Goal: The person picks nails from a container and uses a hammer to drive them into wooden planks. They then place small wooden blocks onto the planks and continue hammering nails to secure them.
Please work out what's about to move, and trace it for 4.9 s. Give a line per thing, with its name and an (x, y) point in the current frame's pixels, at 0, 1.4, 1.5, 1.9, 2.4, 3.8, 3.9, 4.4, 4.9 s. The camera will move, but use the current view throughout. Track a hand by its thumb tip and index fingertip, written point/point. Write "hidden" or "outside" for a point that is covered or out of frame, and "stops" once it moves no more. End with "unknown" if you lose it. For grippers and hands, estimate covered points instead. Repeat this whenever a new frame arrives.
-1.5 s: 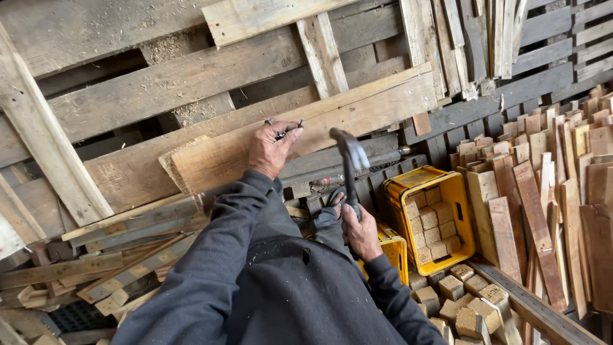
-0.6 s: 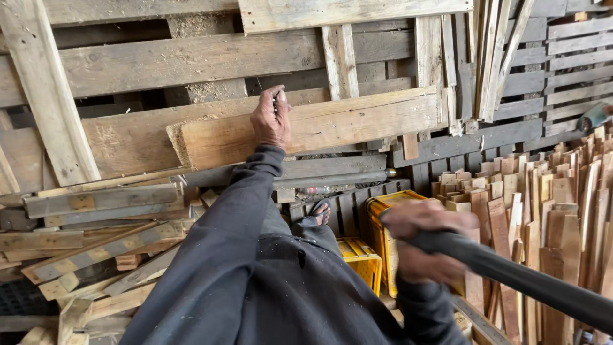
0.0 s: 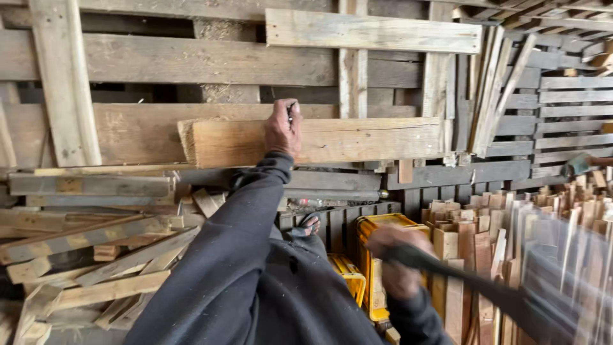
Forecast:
claw hammer with black handle: (469, 280) (351, 155) (348, 166) (364, 162) (407, 212) (529, 291) (472, 253) (562, 283) (566, 306)
left hand: (296, 102)/(293, 101) (300, 105)/(295, 108) (301, 105)/(296, 109) (303, 106)/(296, 110) (309, 103)/(301, 108) (301, 102)/(300, 107) stops
right hand: (405, 261)/(391, 243) (385, 190)/(390, 170) (388, 199)/(390, 180) (374, 184)/(384, 177) (369, 239)/(371, 238) (427, 268)/(411, 241) (384, 247)/(381, 235) (491, 260)/(468, 236) (494, 249)/(474, 239)

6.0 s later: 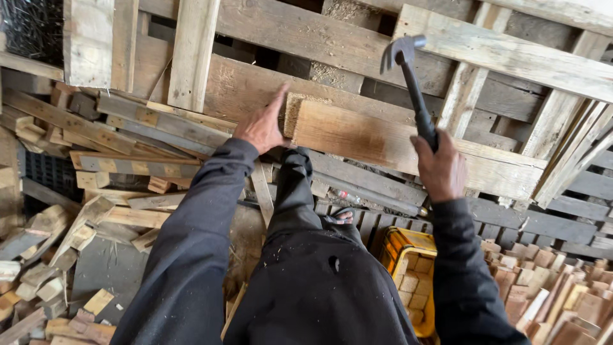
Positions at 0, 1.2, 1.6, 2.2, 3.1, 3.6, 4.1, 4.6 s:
claw hammer with black handle: (415, 94) (417, 98) (417, 98) (417, 98) (413, 87) (416, 83) (367, 174) (366, 178)
handful of nails: hidden hidden hidden hidden (283, 149) (292, 139) (308, 116) (315, 120)
left hand: (296, 148)/(278, 79) (299, 116)/(291, 104) (307, 142)/(304, 97) (297, 141)/(309, 114) (278, 125)/(287, 119) (294, 117)/(300, 119) (321, 106)/(322, 111) (332, 115)/(332, 110)
right hand: (415, 140)/(430, 136) (301, 136)/(318, 92) (316, 141)/(321, 122) (316, 146)/(312, 128) (425, 139)/(447, 110) (434, 132)/(442, 127) (354, 212)/(359, 212) (360, 210)/(362, 216)

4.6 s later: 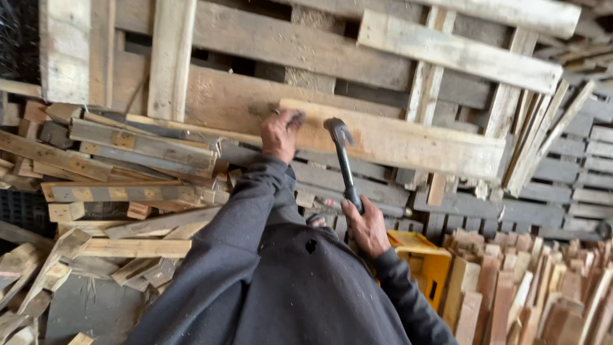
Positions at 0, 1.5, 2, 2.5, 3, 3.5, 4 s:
claw hammer with black handle: (345, 168) (348, 146) (336, 157) (331, 150) (341, 157) (340, 170) (344, 172)
handful of nails: (292, 119) hidden (258, 92) (251, 93) (249, 127) (268, 126) (279, 126)
left hand: (308, 112)/(307, 108) (262, 84)/(258, 86) (257, 80)/(254, 88) (246, 78)/(249, 79) (257, 119)/(259, 112) (265, 113)/(274, 115) (290, 120)/(288, 117)
right hand: (342, 199)/(345, 205) (354, 171)/(353, 183) (348, 170)/(350, 178) (347, 175)/(347, 178) (343, 177)/(346, 190) (337, 187)/(339, 197) (342, 194)/(342, 198)

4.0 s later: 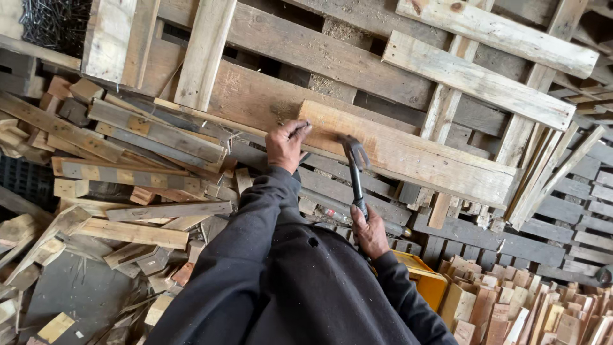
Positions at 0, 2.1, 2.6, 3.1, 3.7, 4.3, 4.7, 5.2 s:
claw hammer with black handle: (356, 182) (383, 134) (353, 165) (346, 61) (355, 54) stops
long tan wooden plank: (404, 156) (401, 147) (403, 149) (403, 155) (414, 175) (420, 207) (423, 212) (382, 315)
handful of nails: (298, 130) hidden hidden hidden (369, 142) hidden hidden hidden
left hand: (309, 125)/(308, 123) (304, 149)/(309, 89) (298, 148)/(305, 94) (301, 155)/(298, 96) (385, 147)/(371, 140) (376, 192)/(380, 193) (365, 228)/(370, 223) (379, 277)/(387, 271)
right hand: (352, 204)/(351, 208) (386, 173)/(379, 188) (354, 194)/(359, 196) (351, 96)/(361, 93) (399, 179)/(401, 173) (345, 217)/(328, 210) (346, 215)/(333, 205) (357, 266)/(359, 256)

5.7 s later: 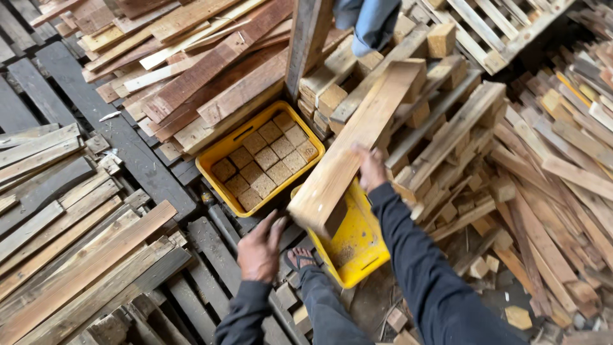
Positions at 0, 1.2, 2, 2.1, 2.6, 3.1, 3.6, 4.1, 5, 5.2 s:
right hand: (350, 140)/(350, 143) (210, 312)/(209, 312) outside outside outside outside outside outside outside outside

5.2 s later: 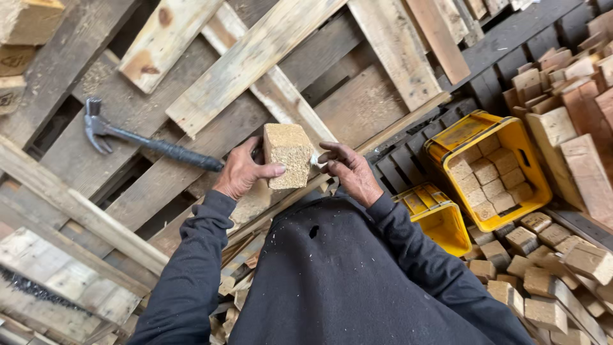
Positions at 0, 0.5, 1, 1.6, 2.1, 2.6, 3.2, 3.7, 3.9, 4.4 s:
chipboard cube block: (233, 216) (233, 216) (233, 216) (233, 216) (233, 216) (214, 216) (235, 202) (234, 201) (228, 209) (228, 209)
chipboard cube block: (255, 199) (255, 199) (255, 199) (255, 199) (245, 196) (236, 194) (264, 186) (264, 186) (257, 191) (272, 188)
chipboard cube block: (287, 155) (347, 129) (377, 125) (396, 113) (386, 109) stops
left hand: (301, 164)/(270, 118) (324, 148)/(367, 122) (392, 151)/(369, 82) (414, 131)/(385, 62) (269, 171)/(267, 158) (228, 241)/(185, 190) (242, 224)/(205, 179) (248, 221)/(208, 179) (250, 226)/(192, 179) (288, 213)/(252, 158)
right hand: (329, 161)/(319, 142) (339, 164)/(359, 117) (387, 126)/(390, 129) (406, 105)/(413, 101) (354, 160)/(366, 140) (252, 210)/(208, 170) (285, 206)/(260, 163) (284, 203)/(254, 164) (277, 211)/(250, 161) (278, 211)/(279, 177)

